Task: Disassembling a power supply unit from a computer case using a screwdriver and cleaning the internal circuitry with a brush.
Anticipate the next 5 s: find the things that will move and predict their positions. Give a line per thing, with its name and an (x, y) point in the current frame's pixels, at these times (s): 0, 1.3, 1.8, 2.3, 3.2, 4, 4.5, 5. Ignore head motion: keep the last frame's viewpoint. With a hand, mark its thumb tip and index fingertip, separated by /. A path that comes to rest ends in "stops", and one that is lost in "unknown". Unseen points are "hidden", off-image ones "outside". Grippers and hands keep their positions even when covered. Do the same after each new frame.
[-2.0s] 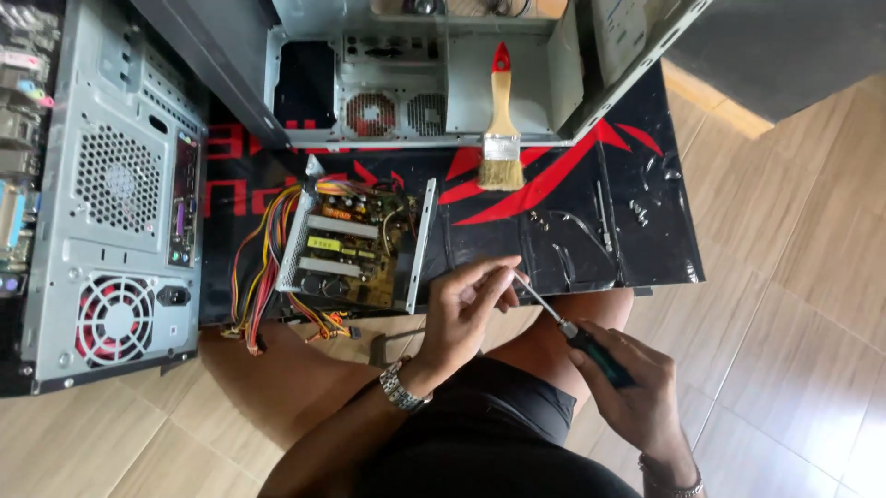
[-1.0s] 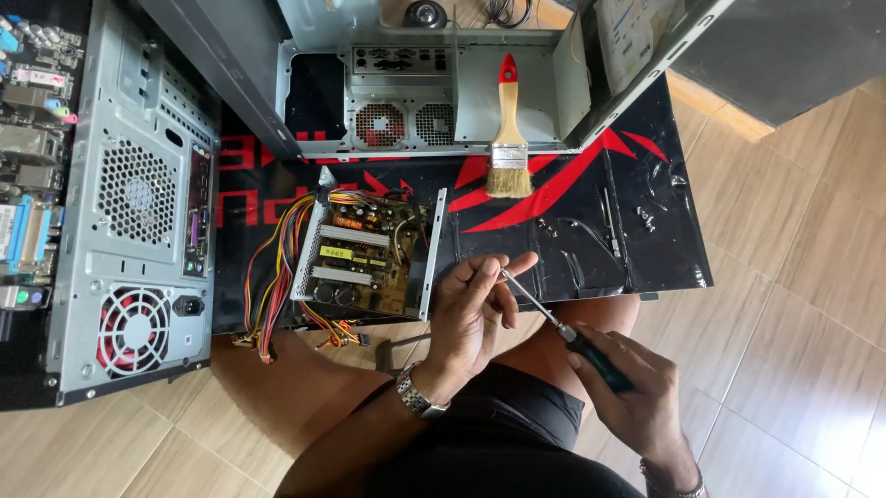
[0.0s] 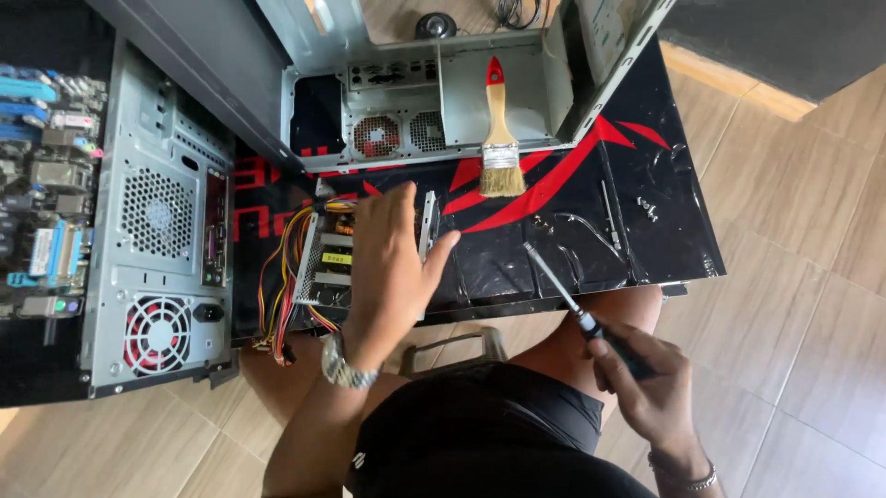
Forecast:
open power supply unit with colored cables: (343, 259) (365, 260) (357, 263) (360, 273) (373, 283) (380, 287) stops
green-handled screwdriver: (588, 324) (522, 347) (509, 348) (521, 353) (525, 354) (520, 364) (522, 360) (513, 348)
left hand: (458, 228)/(412, 185) (408, 311)/(387, 275) (401, 310)/(377, 300) (363, 306)/(350, 286) (422, 332)/(400, 320) (428, 332)/(410, 330) (430, 331)/(413, 328) (428, 327)/(411, 322)
right hand: (595, 347)/(588, 326) (532, 372)/(531, 337) (522, 371)/(520, 338) (543, 384)/(544, 347) (537, 376)/(542, 368) (534, 374)/(532, 402) (527, 390)/(543, 371) (521, 370)/(528, 343)

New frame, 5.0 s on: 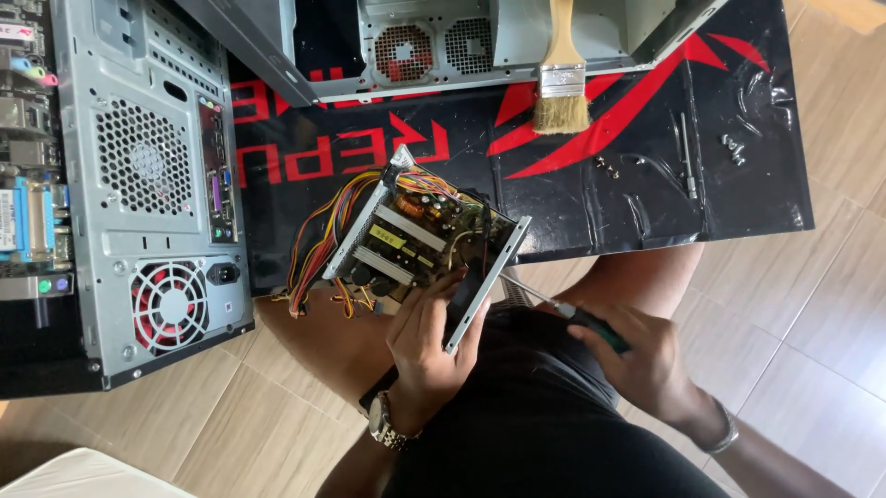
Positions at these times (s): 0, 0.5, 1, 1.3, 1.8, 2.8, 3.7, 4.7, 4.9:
open power supply unit with colored cables: (426, 246) (425, 243) (417, 226) (432, 205) (438, 216) (438, 216) (440, 207) (459, 218) (470, 213)
green-handled screwdriver: (568, 311) (560, 312) (690, 234) (725, 127) (713, 131) stops
wooden paintbrush with red tip: (561, 54) (561, 54) (561, 54) (561, 54) (561, 54) (561, 54) (552, 227) (690, 339) (564, 353)
left hand: (485, 296)/(465, 290) (491, 287)/(462, 288) (499, 262)/(470, 259) (534, 264)/(490, 218) (393, 282)/(380, 277) (441, 289)/(355, 217) (379, 197)/(357, 162) (448, 279)/(332, 224) (462, 307)/(355, 232)
right hand: (574, 334)/(582, 305) (565, 331)/(570, 343) (702, 266)/(699, 255) (738, 179)/(771, 132) (729, 176)/(736, 148) (564, 103)/(581, 69) (563, 250)/(532, 206) (632, 349)/(663, 322) (529, 348)/(528, 332)

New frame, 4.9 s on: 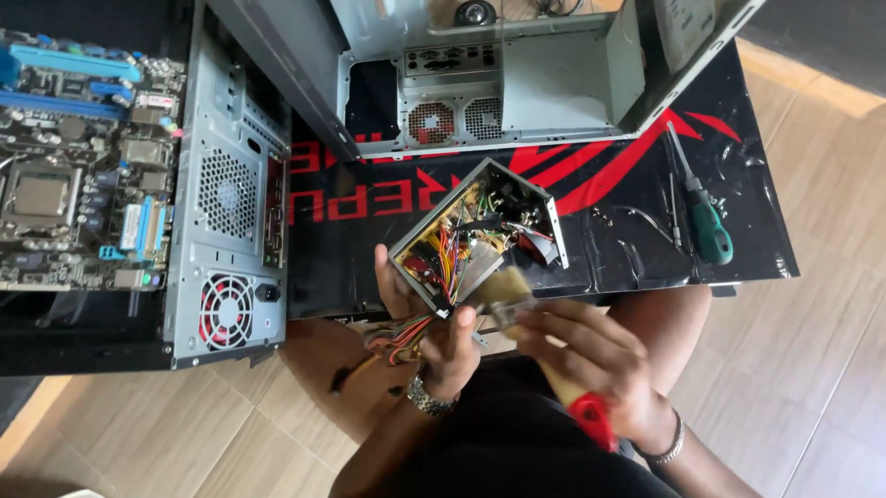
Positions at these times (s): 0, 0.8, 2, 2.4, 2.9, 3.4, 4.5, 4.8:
open power supply unit with colored cables: (473, 238) (476, 244) (473, 247) (470, 246) (450, 246) (444, 260) (435, 273) (442, 268)
wooden paintbrush with red tip: (551, 357) (537, 311) (536, 291) (543, 300) (538, 294) (543, 332) (552, 407) (547, 385)
left hand: (463, 311)/(379, 252) (448, 288)/(379, 241) (444, 285)/(373, 249) (442, 275)/(372, 239) (426, 259)/(366, 231) (405, 296)/(342, 244) (378, 318)/(344, 261) (364, 284)/(418, 254)
right hand: (521, 352)/(519, 336) (529, 315)/(513, 284) (528, 303)/(530, 282) (521, 303)/(527, 283) (521, 296)/(524, 283) (525, 339)/(533, 318) (546, 416)/(529, 379) (528, 387)/(536, 375)

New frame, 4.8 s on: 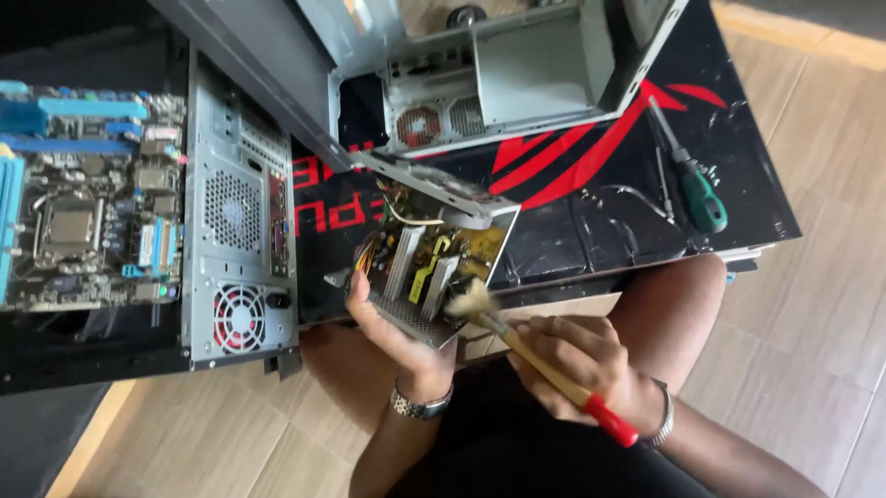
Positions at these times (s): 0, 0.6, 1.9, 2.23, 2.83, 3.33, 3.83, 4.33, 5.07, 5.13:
open power supply unit with colored cables: (429, 256) (418, 275) (450, 262) (444, 257) (484, 271) (481, 283) (481, 289) (478, 287) stops
wooden paintbrush with red tip: (533, 354) (579, 377) (542, 313) (526, 297) (595, 291) (581, 338) (581, 332) (614, 258) (590, 280) (608, 290)
left hand: (356, 275)/(406, 244) (356, 310)/(345, 263) (482, 310)/(404, 288) (480, 307)/(404, 286) (509, 333)/(433, 299) (499, 367)/(441, 305) (510, 352)/(443, 311) (507, 345)/(458, 306) stops
right hand: (515, 358)/(522, 346) (555, 365)/(564, 358) (522, 305)/(535, 308) (521, 294)/(526, 288) (556, 298)/(554, 269) (551, 333)/(554, 305) (552, 352)/(548, 309) (587, 270)/(577, 244) (555, 277)/(560, 270) (556, 278)/(560, 273)

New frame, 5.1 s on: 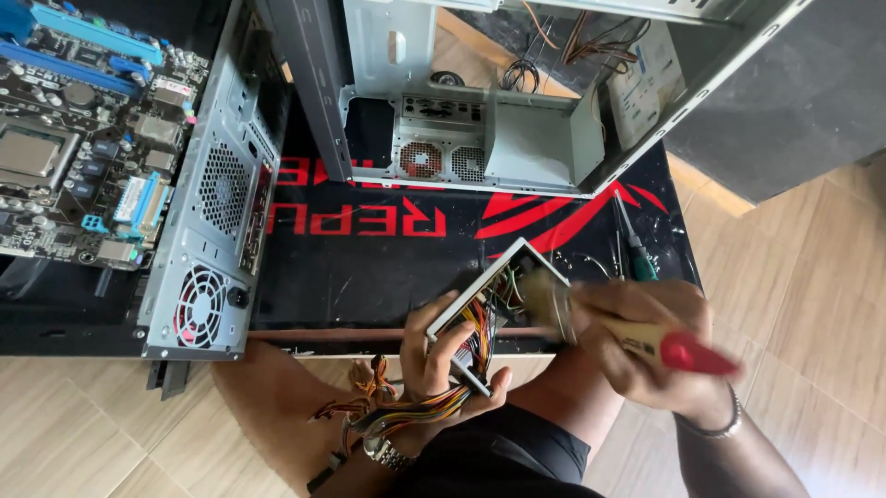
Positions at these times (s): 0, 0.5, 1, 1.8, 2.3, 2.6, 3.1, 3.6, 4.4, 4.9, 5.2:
open power supply unit with colored cables: (490, 304) (492, 305) (489, 303) (494, 301) (480, 318) (482, 317) (497, 305) (503, 272) (535, 256) (511, 260) (469, 269)
wooden paintbrush with red tip: (616, 329) (589, 284) (589, 301) (564, 389) (590, 353) (599, 358) (631, 344) (620, 358) (608, 309) (603, 334) (597, 323)
left hand: (505, 369)/(470, 324) (508, 368)/(474, 323) (507, 368)/(472, 323) (497, 358)/(429, 297) (489, 360)/(430, 301) (491, 359)/(434, 303) (496, 353)/(445, 303) (500, 321)/(453, 264) (557, 303)/(511, 252) (512, 301)/(475, 259) (450, 271)/(419, 246)
right hand: (572, 312)/(571, 310) (552, 284)/(550, 277) (547, 303)/(557, 282) (532, 389)/(507, 363) (548, 349)/(522, 321) (562, 336)/(534, 320) (581, 319)/(586, 308) (587, 331)/(588, 331) (594, 289)/(605, 281) (585, 310)/(590, 311) (581, 316)/(586, 300)

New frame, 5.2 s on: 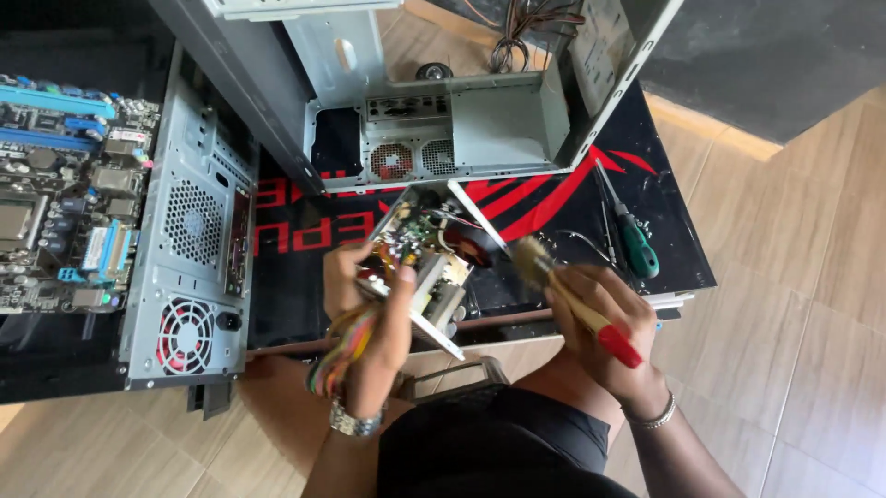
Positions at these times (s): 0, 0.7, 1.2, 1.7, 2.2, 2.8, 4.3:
open power supply unit with colored cables: (429, 266) (404, 285) (411, 281) (419, 275) (412, 271) (411, 266) (423, 261)
wooden paintbrush with red tip: (573, 302) (491, 261) (486, 238) stops
left hand: (408, 271)/(377, 250) (358, 226)/(331, 221) (317, 247)/(327, 234) (363, 282)/(316, 264) (413, 342)/(330, 287) (418, 340)/(331, 289) (364, 355)/(342, 321)
right hand: (550, 297)/(553, 280) (466, 330)/(465, 255) (467, 319)/(473, 276) (481, 264)/(492, 264) (475, 256)/(487, 264) (476, 251)/(484, 262) (480, 323)/(494, 298)

